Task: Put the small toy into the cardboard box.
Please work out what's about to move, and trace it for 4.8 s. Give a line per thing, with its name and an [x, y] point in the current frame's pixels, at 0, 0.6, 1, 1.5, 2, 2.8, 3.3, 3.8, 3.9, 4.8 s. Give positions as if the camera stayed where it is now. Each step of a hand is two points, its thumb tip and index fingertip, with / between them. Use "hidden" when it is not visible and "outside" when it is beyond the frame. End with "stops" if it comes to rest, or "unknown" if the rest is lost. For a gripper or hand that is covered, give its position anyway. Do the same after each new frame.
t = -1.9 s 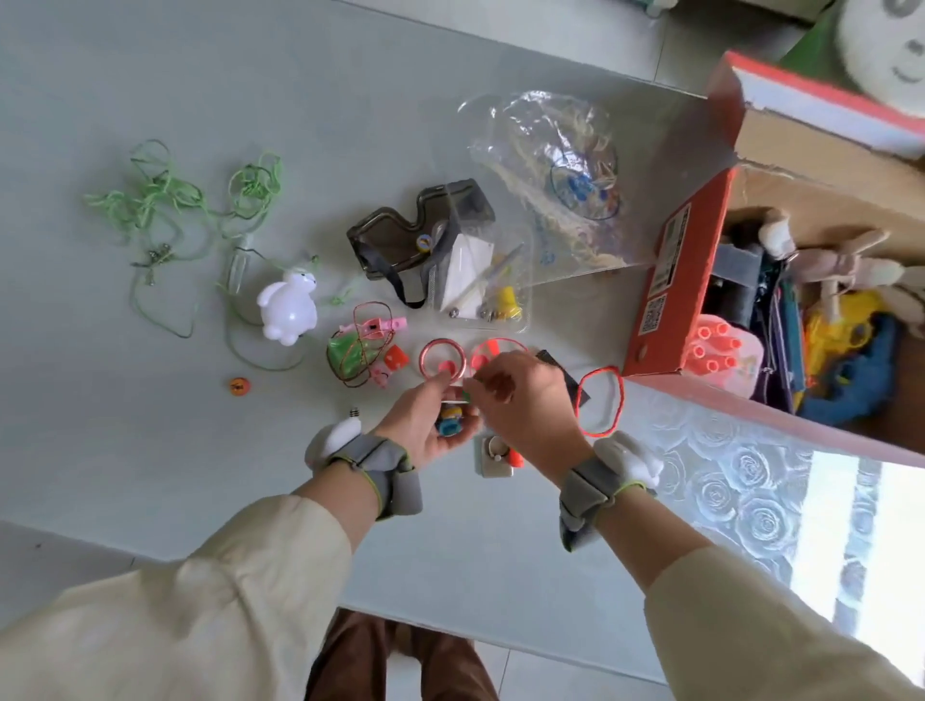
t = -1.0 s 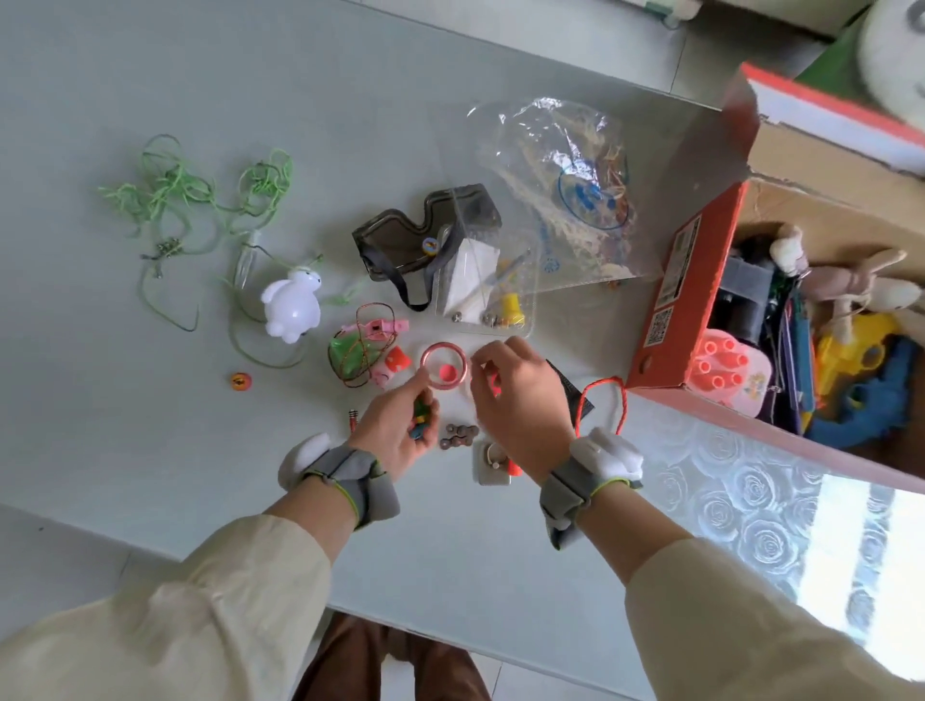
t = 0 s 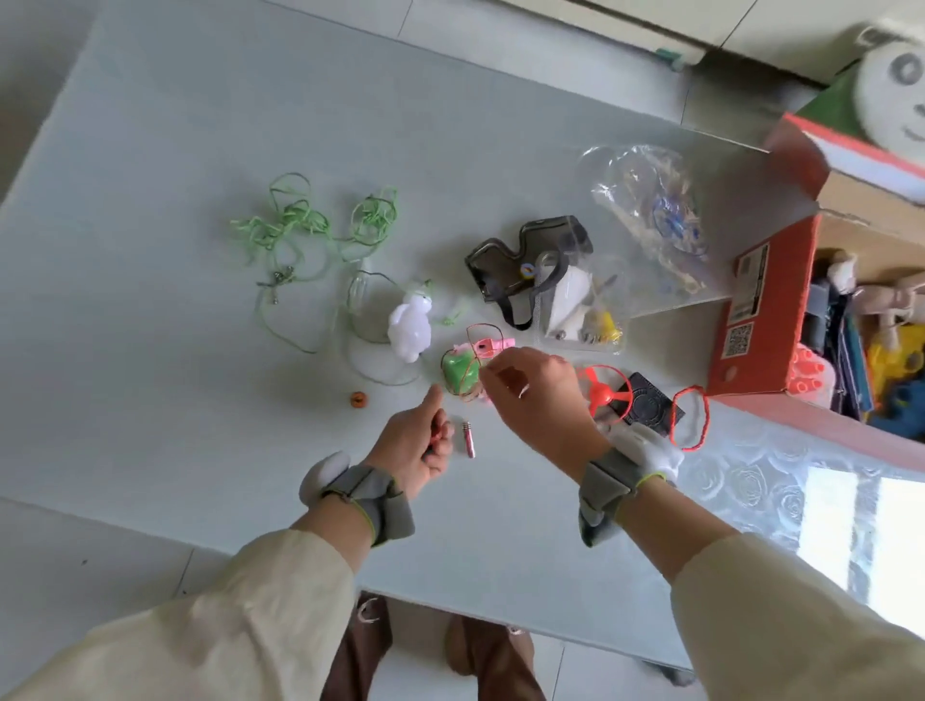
handful of colorful beads: [402, 430] [273, 419] [383, 390] [601, 333] outside hidden hidden hidden hidden hidden
left hand: [443, 383]/[438, 420] [290, 386]/[298, 403] [315, 352]/[296, 387] [637, 259]/[648, 303] outside [894, 379]/[876, 390] [905, 390]/[865, 399] [617, 384]/[609, 396] [566, 380]/[553, 394] [464, 367]/[457, 333]
right hand: [485, 370]/[486, 381] [323, 394]/[339, 390] [332, 373]/[350, 380] [608, 303]/[587, 290] outside [910, 405]/[900, 425] outside [784, 369]/[763, 385] [735, 369]/[717, 383] [482, 377]/[510, 359]

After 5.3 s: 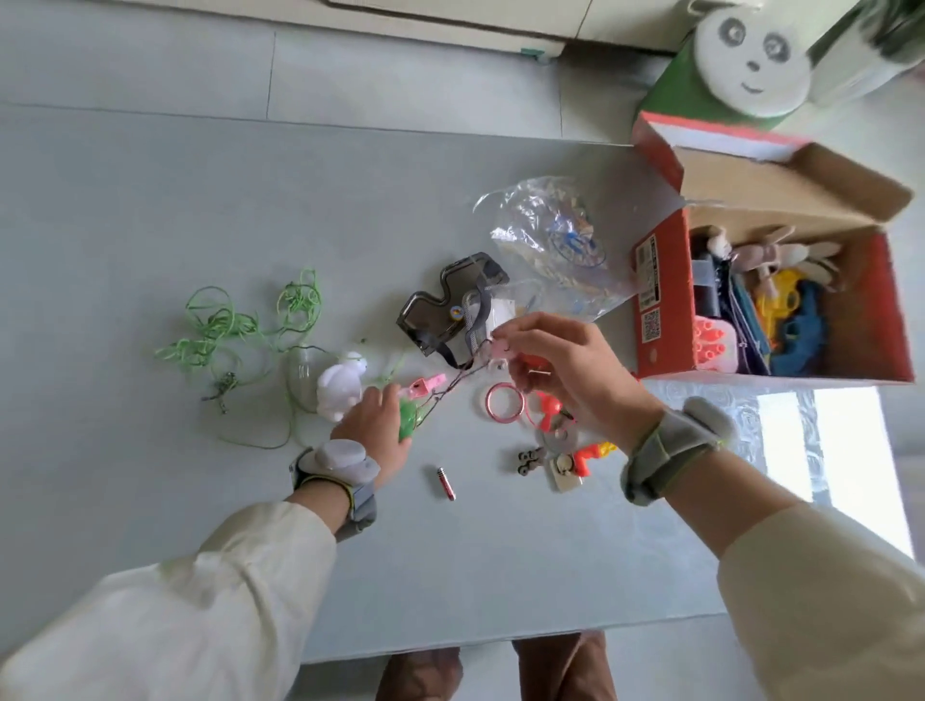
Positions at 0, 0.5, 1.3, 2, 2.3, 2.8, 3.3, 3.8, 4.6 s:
pink charms on a brown cord: [460, 374] [546, 300] outside hidden hidden hidden hidden hidden hidden
small green toy: [405, 418] [450, 385] stops
left hand: [409, 431]/[396, 389] [533, 410]/[492, 334] unknown
right hand: [502, 343]/[494, 342] [605, 264]/[586, 285] outside/[919, 171] unknown

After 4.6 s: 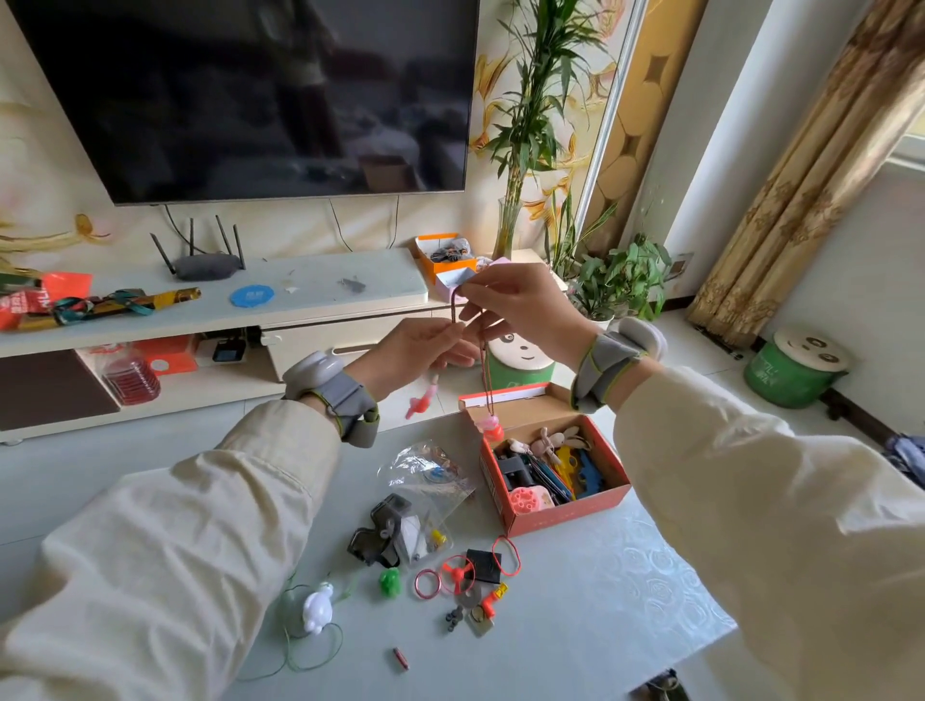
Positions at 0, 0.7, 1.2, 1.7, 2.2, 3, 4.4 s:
pink charms on a brown cord: [457, 387] [460, 365] [532, 377] [580, 436] [578, 486] [578, 477] [578, 478]
left hand: [461, 326]/[475, 341] [459, 308]/[463, 333] [536, 341]/[550, 345] [585, 413]/[584, 411] [562, 467]/[565, 465] [556, 473]/[566, 470] [423, 611]/[418, 592]
right hand: [466, 291]/[460, 296] [554, 313]/[546, 318] [558, 371]/[555, 357] [587, 426]/[582, 420] [579, 472]/[578, 485] [588, 472]/[582, 465] [459, 570]/[476, 561]

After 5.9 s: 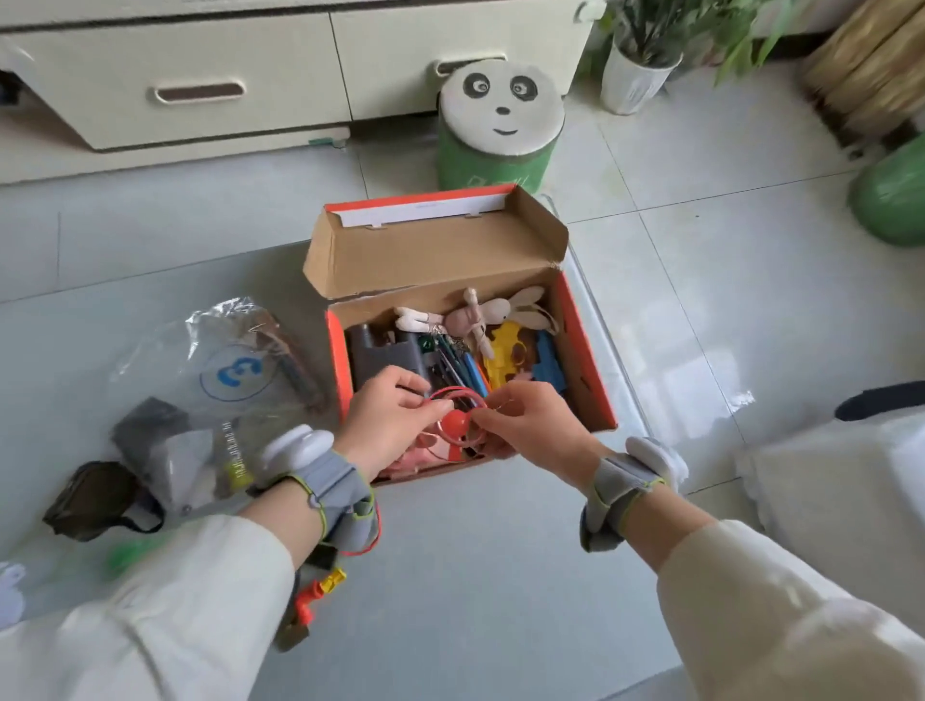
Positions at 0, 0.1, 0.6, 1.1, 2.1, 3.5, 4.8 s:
shiny red ring: [452, 418] [472, 398] [457, 359] stops
red plastic propeller wheel: [455, 422] [475, 403] [450, 355] stops
red string loop: [361, 526] [361, 526] [361, 526] [361, 526] [313, 539] hidden hidden
left hand: [453, 401]/[432, 388] [466, 394]/[449, 383] [433, 372]/[436, 351] [292, 436]/[304, 446] [265, 575]/[272, 521] [329, 427]/[349, 417] [264, 510]/[284, 504]
right hand: [473, 410]/[479, 416] [489, 396]/[493, 403] [475, 348]/[478, 343] [408, 399]/[401, 405] [327, 553]/[326, 551] [499, 400]/[486, 404] [347, 459]/[359, 460]

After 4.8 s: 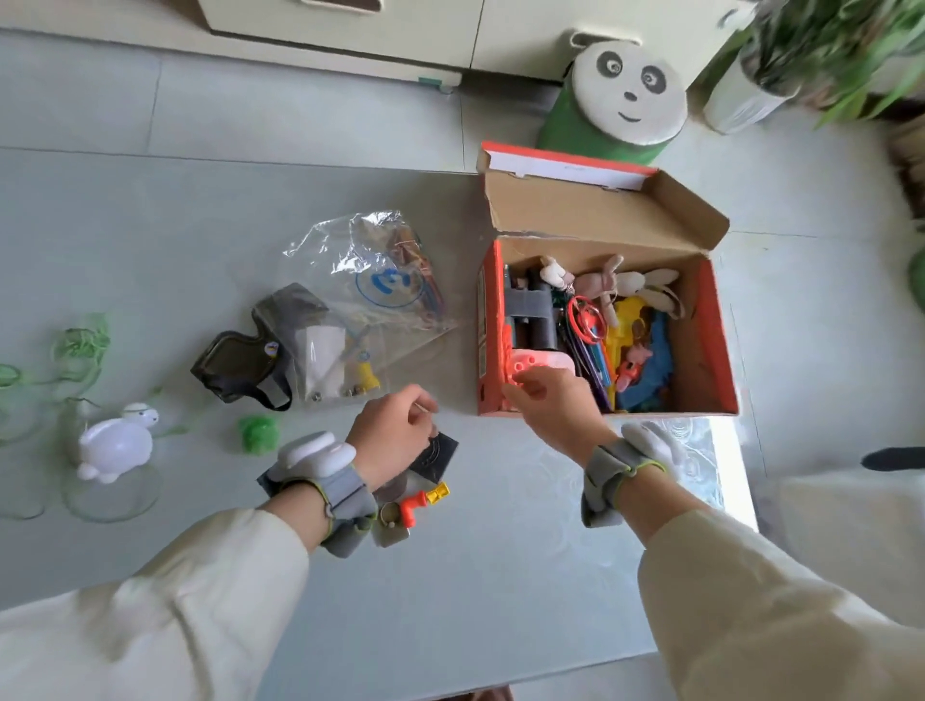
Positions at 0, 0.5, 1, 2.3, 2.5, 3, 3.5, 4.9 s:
red string loop: hidden [587, 343] [607, 365] stops
dark gray disc with a hole: [390, 487] [390, 487] [390, 487] [390, 487] [376, 482] [428, 473] [596, 398] hidden
left hand: [424, 410]/[442, 409] [566, 331]/[576, 324] [626, 379]/[607, 382] [350, 527]/[333, 500] [344, 512]/[336, 499] [347, 494]/[340, 474] [577, 392]/[591, 398] [416, 527]/[392, 513]
right hand: [505, 382]/[507, 388] [619, 346]/[612, 356] [642, 378]/[642, 368] [373, 501]/[385, 471] [372, 488]/[395, 458] [428, 464]/[434, 455] [611, 393]/[589, 383] [437, 506]/[441, 475]

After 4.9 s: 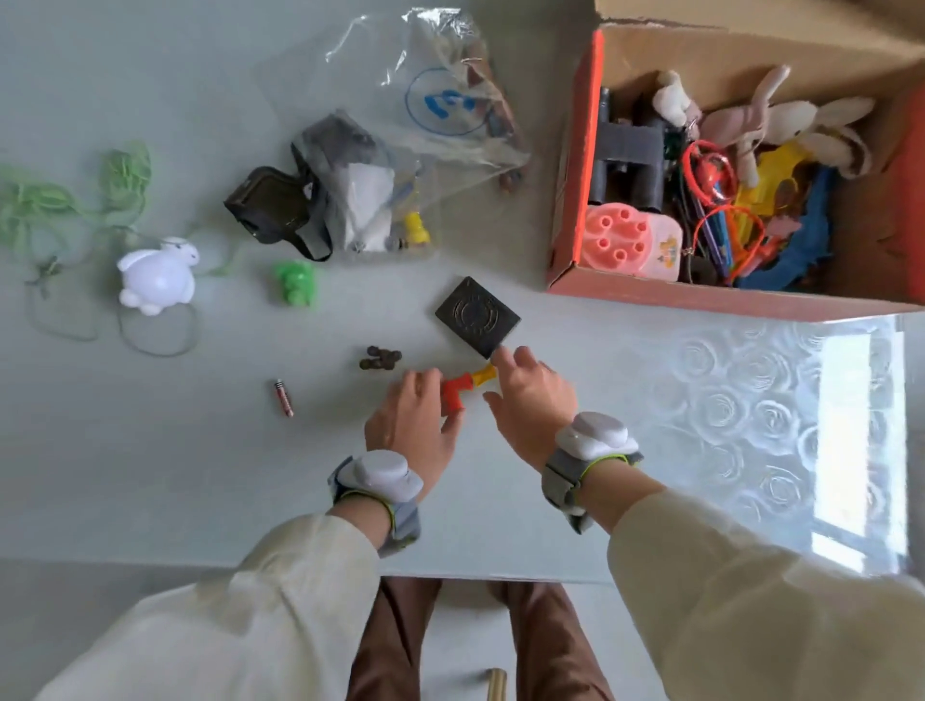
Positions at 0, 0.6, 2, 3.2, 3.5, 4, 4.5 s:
orange and yellow plastic toy: [465, 384] [525, 359] [818, 177] [819, 187] stops
small red battery: [283, 397] [283, 397] [283, 397] [283, 397] [283, 397] [281, 378] [502, 261]
small black chain-link toy: [380, 357] [380, 357] [380, 357] [380, 357] [380, 357] [359, 357] [540, 250]
left hand: [462, 402]/[437, 384] [542, 376]/[502, 354] [774, 228]/[732, 243] [249, 394]/[222, 377] [300, 402]/[263, 408] [277, 373]/[271, 381] [516, 253]/[519, 268]
right hand: [489, 382]/[497, 351] [551, 364]/[545, 341] [815, 228]/[818, 218] [381, 374]/[382, 383] [333, 411]/[342, 381] [391, 384]/[382, 359] [511, 274]/[544, 249]

